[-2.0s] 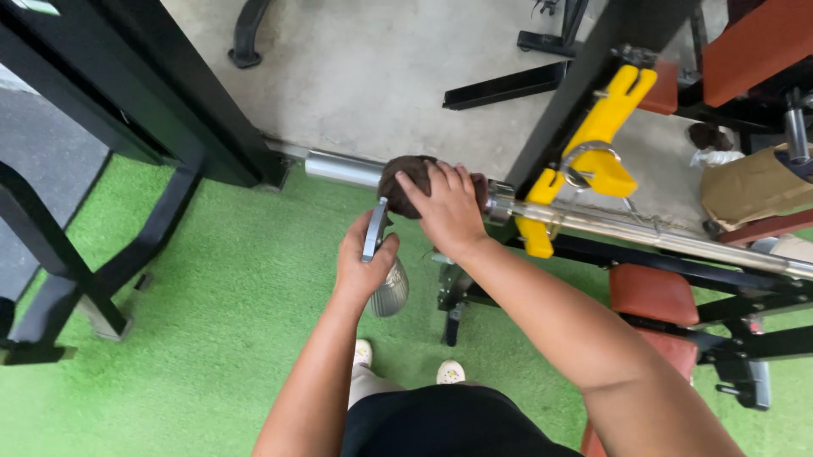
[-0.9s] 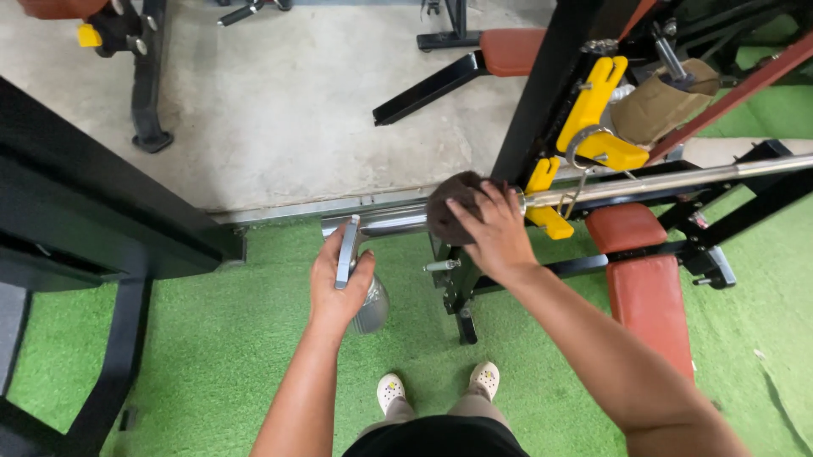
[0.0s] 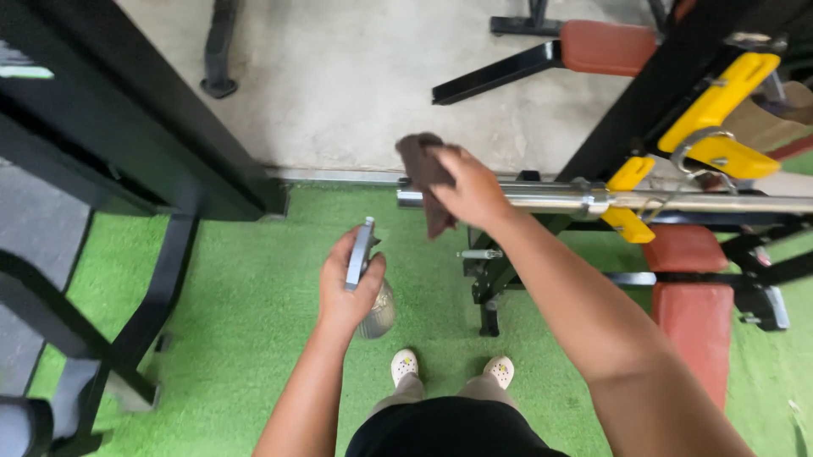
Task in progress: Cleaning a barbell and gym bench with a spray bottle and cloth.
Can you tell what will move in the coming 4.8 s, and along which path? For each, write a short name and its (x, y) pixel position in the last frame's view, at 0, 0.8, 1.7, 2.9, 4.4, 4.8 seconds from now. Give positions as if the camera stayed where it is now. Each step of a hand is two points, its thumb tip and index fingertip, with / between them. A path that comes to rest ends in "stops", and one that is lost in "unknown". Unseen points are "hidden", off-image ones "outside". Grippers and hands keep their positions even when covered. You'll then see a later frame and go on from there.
clear ribbed spray bottle with grey trigger: (372, 294) (513, 274) (518, 270) (709, 272) (793, 435) outside
dark brown cloth: (427, 178) (647, 274) (608, 245) outside outside outside
metal spring barbell collar: (696, 163) (696, 163) (696, 163) (735, 181) outside outside
left hand: (379, 258)/(365, 227) (548, 286)/(568, 233) (547, 258)/(558, 216) (748, 257)/(748, 223) outside outside
right hand: (436, 190)/(428, 154) (635, 288)/(667, 262) (604, 282)/(613, 251) (806, 222)/(797, 185) outside outside

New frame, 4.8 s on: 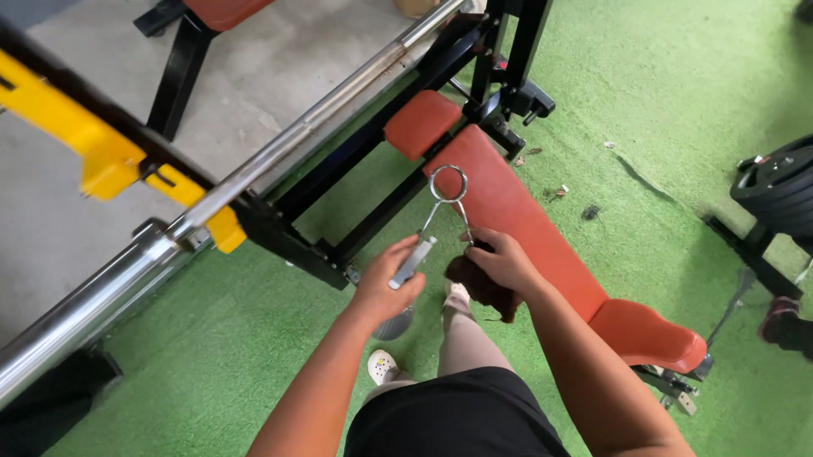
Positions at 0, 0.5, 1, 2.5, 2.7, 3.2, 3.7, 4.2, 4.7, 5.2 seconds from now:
clear ribbed spray bottle with grey trigger: (398, 302) (442, 249) (441, 208) (245, 293) (230, 305) (250, 259) (251, 221) (238, 209) (253, 224) (285, 266)
dark brown cloth: (484, 284) (493, 235) (475, 185) (206, 158) (192, 168) (230, 131) (206, 148) (199, 150) (196, 169) (277, 131)
metal spring barbell collar: (447, 196) (456, 172) (438, 150) (376, 160) stops
left hand: (418, 275)/(417, 246) (453, 219)/(447, 210) (443, 184)/(438, 179) (218, 259)/(196, 237) (202, 254)/(188, 239) (223, 202)/(223, 200) (214, 165)/(208, 168) (191, 154)/(188, 166) (207, 179)/(194, 187) (257, 234)/(233, 223)
right hand: (471, 251)/(463, 237) (482, 211)/(477, 205) (462, 172)/(457, 165) (210, 197)/(164, 186) (226, 185)/(177, 179) (230, 125)/(215, 96) (167, 123)/(171, 136) (167, 127)/(165, 136) (183, 179)/(163, 165) (279, 143)/(255, 125)

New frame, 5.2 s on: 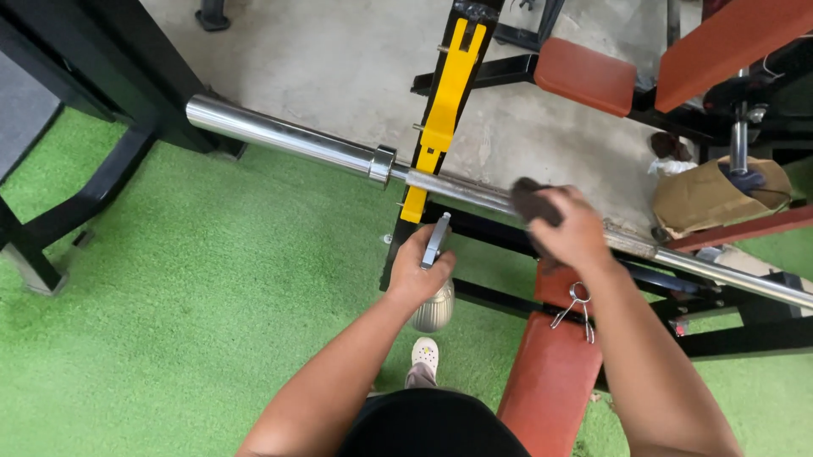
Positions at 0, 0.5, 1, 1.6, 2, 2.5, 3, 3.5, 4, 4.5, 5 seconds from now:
clear ribbed spray bottle with grey trigger: (433, 291) (388, 300) (350, 285) (285, 253) (276, 244) (244, 235) (78, 269) outside outside outside outside
dark brown cloth: (540, 213) (441, 191) (392, 186) (284, 140) (278, 126) (216, 116) (105, 102) outside outside outside outside
left hand: (448, 254)/(443, 229) (401, 259)/(401, 235) (361, 244)/(363, 225) (282, 208)/(285, 191) (271, 199)/(270, 183) (231, 191)/(230, 175) (57, 225)/(56, 204) outside outside outside outside
right hand: (530, 220)/(533, 194) (419, 211)/(421, 185) (373, 221)/(373, 179) (291, 172)/(263, 112) (300, 161)/(257, 122) (234, 140)/(188, 116) (111, 113)/(80, 82) outside outside outside outside

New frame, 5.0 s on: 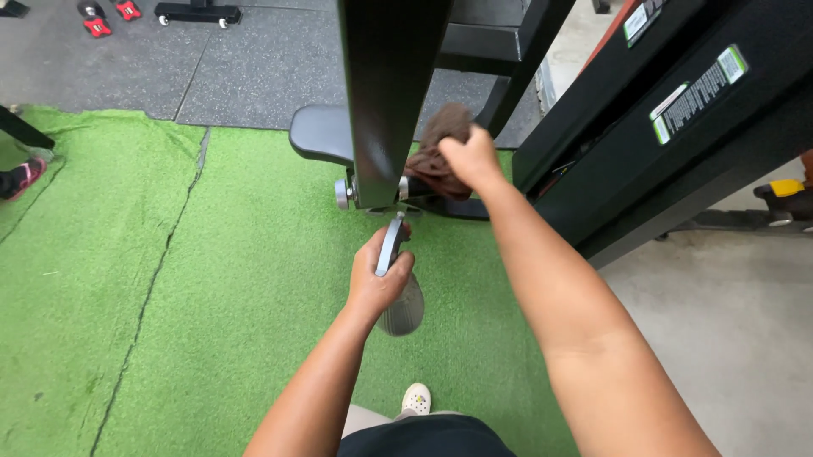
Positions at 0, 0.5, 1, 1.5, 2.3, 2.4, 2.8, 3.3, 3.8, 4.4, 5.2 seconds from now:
clear ribbed spray bottle with grey trigger: (399, 291) (394, 295) (371, 345) (333, 377) (339, 363) (337, 353) (322, 286) (307, 312) (301, 321) (279, 337) (322, 339)
dark brown cloth: (443, 152) (440, 169) (484, 245) (498, 302) (397, 344) (399, 317) (408, 280) (365, 391) (405, 353) (452, 423) outside
left hand: (406, 255)/(405, 231) (406, 260)/(408, 237) (397, 315)/(413, 288) (360, 353)/(381, 330) (360, 332)/(376, 310) (361, 318)/(374, 300) (350, 258)/(365, 247) (344, 309)/(374, 309) (334, 331)/(379, 324) (310, 366)/(352, 373) outside
right hand: (440, 146)/(446, 134) (419, 179)/(426, 166) (522, 235)/(492, 214) (469, 306)/(507, 283) (361, 368)/(390, 339) (380, 341)/(379, 307) (381, 286)/(393, 274) (352, 409)/(358, 372) (383, 383)/(406, 345) outside/(458, 414) outside/(413, 415)

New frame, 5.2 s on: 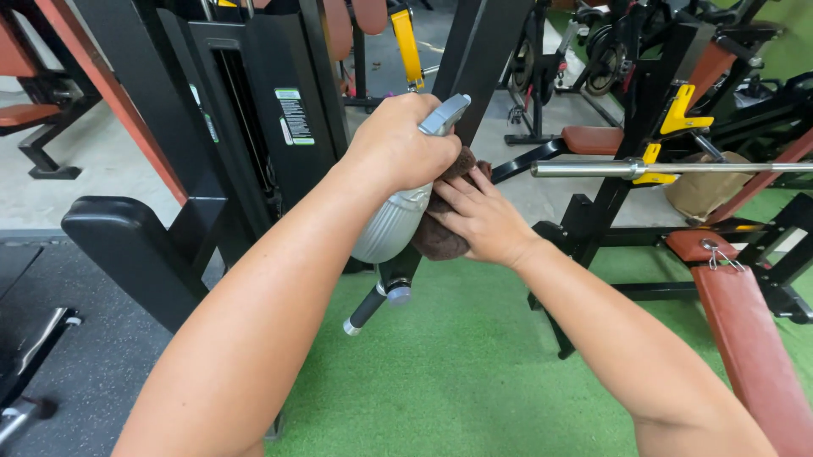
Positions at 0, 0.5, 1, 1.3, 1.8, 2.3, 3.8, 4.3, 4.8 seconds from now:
clear ribbed spray bottle with grey trigger: (396, 203) (392, 206) (398, 217) (400, 249) (380, 286) (362, 343) (352, 381) (368, 384) (446, 370)
dark brown cloth: (445, 209) (489, 97) (508, 31) (504, 150) (504, 161) (435, 312) (398, 344) (419, 335) (502, 302)
left hand: (451, 141)/(447, 124) (438, 139)/(435, 119) (438, 161)/(437, 143) (435, 199)/(436, 182) (411, 243)/(416, 226) (387, 305)/(389, 291) (372, 348)/(377, 337) (389, 349)/(394, 335) (464, 336)/(463, 306)
right hand: (450, 242)/(424, 205) (476, 168)/(462, 120) (547, 69)/(535, 19) (477, 185)/(484, 156) (530, 186)/(512, 137) (418, 326)/(418, 305) (384, 343)/(400, 332) (420, 327)/(422, 312) (505, 301)/(497, 286)

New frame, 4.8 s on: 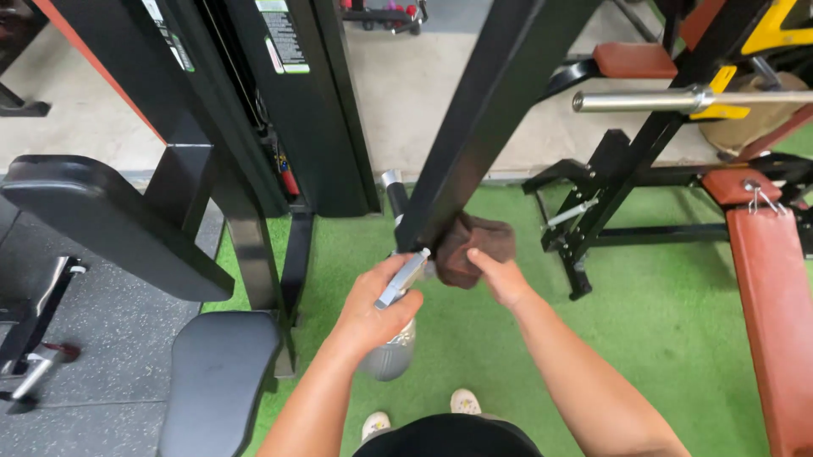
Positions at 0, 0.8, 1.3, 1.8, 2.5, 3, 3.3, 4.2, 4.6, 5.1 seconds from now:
clear ribbed spray bottle with grey trigger: (391, 333) (438, 354) (483, 301) (549, 215) (637, 123) (589, 138) (661, 107) (649, 111) (644, 117) (599, 191)
dark brown cloth: (473, 249) (459, 212) (506, 124) (462, 185) (506, 132) (516, 76) outside hidden hidden outside
left hand: (414, 295)/(416, 260) (443, 299)/(427, 273) (485, 251)/(464, 219) (542, 167)/(520, 147) (638, 46)/(612, 38) (591, 55)/(562, 74) outside/(624, 30) (658, 1)/(614, 34) (653, 27)/(618, 40) (609, 129)/(582, 121)
right hand: (475, 248)/(469, 230) (449, 234)/(446, 197) (500, 126)/(483, 105) (455, 195)/(446, 172) (498, 155)/(487, 99) (504, 100)/(501, 69) outside unknown

